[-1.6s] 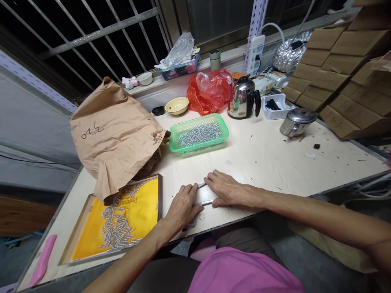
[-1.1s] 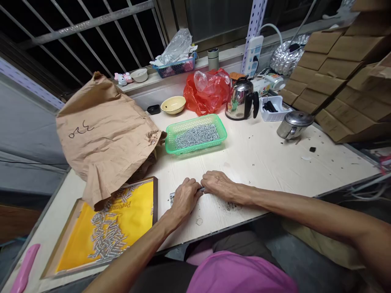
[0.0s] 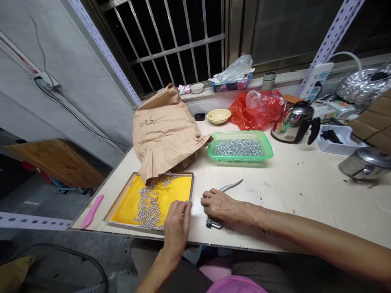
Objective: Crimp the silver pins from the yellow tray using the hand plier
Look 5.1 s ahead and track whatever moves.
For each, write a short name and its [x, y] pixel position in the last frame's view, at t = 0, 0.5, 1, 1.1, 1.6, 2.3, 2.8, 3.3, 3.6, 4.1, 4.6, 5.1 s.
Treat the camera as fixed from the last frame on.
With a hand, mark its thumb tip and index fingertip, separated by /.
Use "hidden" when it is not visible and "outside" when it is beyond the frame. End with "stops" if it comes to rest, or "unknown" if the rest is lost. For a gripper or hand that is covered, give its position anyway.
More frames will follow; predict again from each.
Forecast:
silver hand crimping plier: [221, 203] [218, 204] [219, 205] [219, 203] [220, 205] [221, 205] [221, 204] [228, 201] [233, 201] [235, 199] [218, 206] [220, 206]
left hand: [191, 207]/[194, 206] [182, 200]/[185, 205] [180, 203]/[180, 210] [180, 205]/[180, 209] [217, 207]/[212, 211] [216, 212]/[210, 215] [216, 212]/[211, 216] [228, 208]/[231, 193] [235, 208]/[237, 190] [237, 200]/[235, 199] [248, 229]/[250, 217] [198, 227]/[204, 222]
right hand: [209, 215]/[213, 216] [229, 145]/[223, 144] [240, 214]/[239, 214] [242, 213]/[240, 215] [243, 212]/[240, 214] [242, 213]/[240, 215] [236, 215]/[231, 183] [237, 211]/[236, 195] [244, 211]/[241, 194] [239, 199]/[242, 198] [238, 183]/[240, 183] [208, 222]/[209, 222]

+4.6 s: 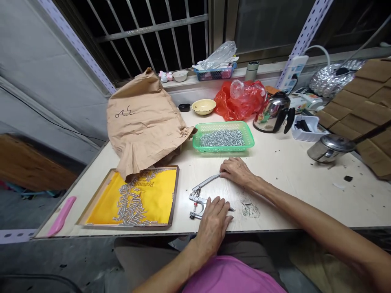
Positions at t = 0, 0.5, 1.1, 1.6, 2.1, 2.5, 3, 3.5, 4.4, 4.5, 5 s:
silver hand crimping plier: [202, 198] [204, 198] [203, 204] [203, 202] [205, 200] [205, 199] [206, 199] [207, 201] [214, 199] [215, 199] [220, 192]
left hand: [230, 217]/[232, 205] [181, 221]/[187, 216] [145, 184]/[145, 188] [146, 182]/[145, 187] [189, 200]/[185, 202] [200, 204]/[194, 208] [200, 208]/[192, 212] [204, 212]/[192, 216] [212, 206]/[215, 190] [213, 206]/[217, 189] [221, 199]/[220, 189]
right hand: [221, 174]/[223, 175] [192, 215]/[193, 215] [219, 147]/[217, 137] [216, 201]/[213, 204] [222, 206]/[222, 208] [222, 205]/[223, 207] [223, 204]/[223, 208] [221, 211]/[219, 192] [222, 206]/[214, 186] [223, 207]/[215, 184] [226, 198]/[225, 190]

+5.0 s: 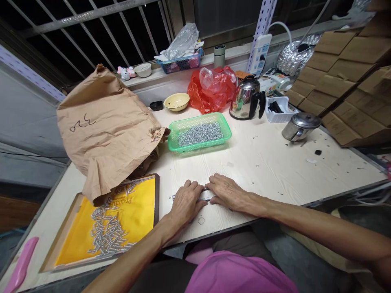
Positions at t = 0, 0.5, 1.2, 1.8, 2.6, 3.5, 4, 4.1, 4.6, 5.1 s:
silver hand crimping plier: [204, 195] [197, 190] [190, 201] [181, 214] [187, 206] [190, 201] [192, 202] [192, 202] [191, 203] [195, 201]
left hand: [207, 201]/[204, 191] [205, 199]/[206, 187] [225, 231]/[222, 221] [151, 214]/[156, 211] [146, 215]/[149, 216] [184, 208]/[177, 218] [191, 214]/[180, 223] [192, 215]/[181, 223] [191, 216]/[181, 225] [195, 208]/[193, 193]

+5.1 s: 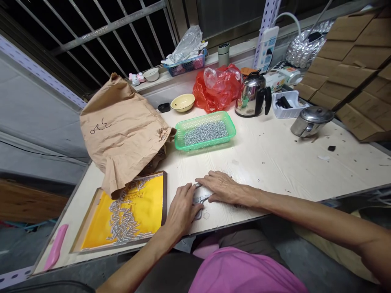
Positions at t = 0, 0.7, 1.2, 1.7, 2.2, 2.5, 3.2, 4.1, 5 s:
silver hand crimping plier: [199, 196] [208, 188] [195, 194] [190, 199] [187, 204] [186, 203] [181, 211] [181, 211] [193, 201]
small silver pin: hidden hidden hidden hidden hidden hidden hidden [141, 213] [186, 214]
left hand: [200, 203]/[197, 189] [210, 191]/[208, 192] [214, 205]/[215, 193] [227, 226]/[227, 215] [136, 201]/[140, 196] [141, 193]/[144, 192] [151, 203]/[149, 207] [141, 215]/[142, 215] [188, 208]/[186, 214]
right hand: [209, 202]/[198, 183] [212, 189]/[216, 189] [212, 182]/[214, 179] [187, 210]/[190, 211] [181, 222]/[186, 222] [183, 219]/[184, 221] [179, 179]/[177, 180] [145, 214]/[145, 209] [218, 200]/[220, 204]

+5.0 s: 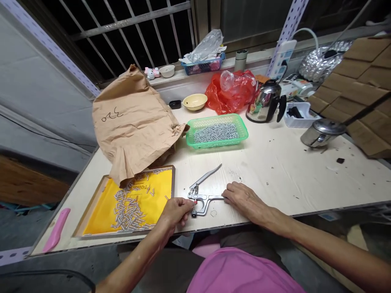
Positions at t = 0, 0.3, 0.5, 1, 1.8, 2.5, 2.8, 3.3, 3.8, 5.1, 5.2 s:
silver hand crimping plier: [204, 195] [206, 194] [206, 194] [207, 195] [214, 190] [220, 183] [215, 184] [207, 198] [204, 201] [219, 189] [219, 189]
left hand: [198, 202]/[195, 208] [202, 204]/[197, 209] [202, 204]/[196, 208] [205, 208]/[194, 213] [211, 198]/[211, 185] [220, 187]/[216, 188] [220, 193]/[221, 182] [201, 203]/[207, 193] [168, 200]/[171, 204] [215, 199]/[209, 207] [216, 199]/[209, 208]
right hand: [227, 197]/[228, 202] [230, 198]/[229, 205] [230, 198]/[230, 205] [225, 206]/[216, 179] [223, 198]/[217, 183] [222, 186]/[226, 187] [225, 194]/[222, 181] [218, 171]/[216, 169] [221, 203]/[218, 203] [233, 188]/[231, 191] [233, 188]/[231, 192]

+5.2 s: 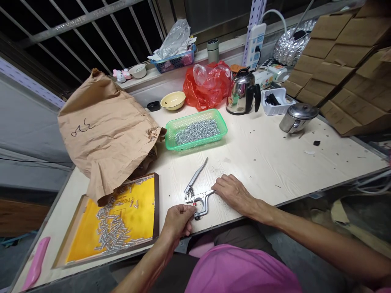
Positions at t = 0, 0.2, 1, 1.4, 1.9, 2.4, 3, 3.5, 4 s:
silver hand crimping plier: [200, 194] [200, 194] [200, 192] [209, 187] [208, 184] [197, 193] [201, 192] [207, 188] [205, 189]
small silver pin: [195, 209] [196, 210] hidden hidden hidden [187, 225] [187, 225] hidden hidden
right hand: [217, 189]/[216, 193] [216, 195]/[212, 187] [215, 191]/[213, 180] [218, 190]/[213, 181] [213, 187]/[214, 182] [214, 192]/[217, 193] [218, 186]/[222, 189] [227, 183]/[228, 188] [226, 184]/[228, 190]

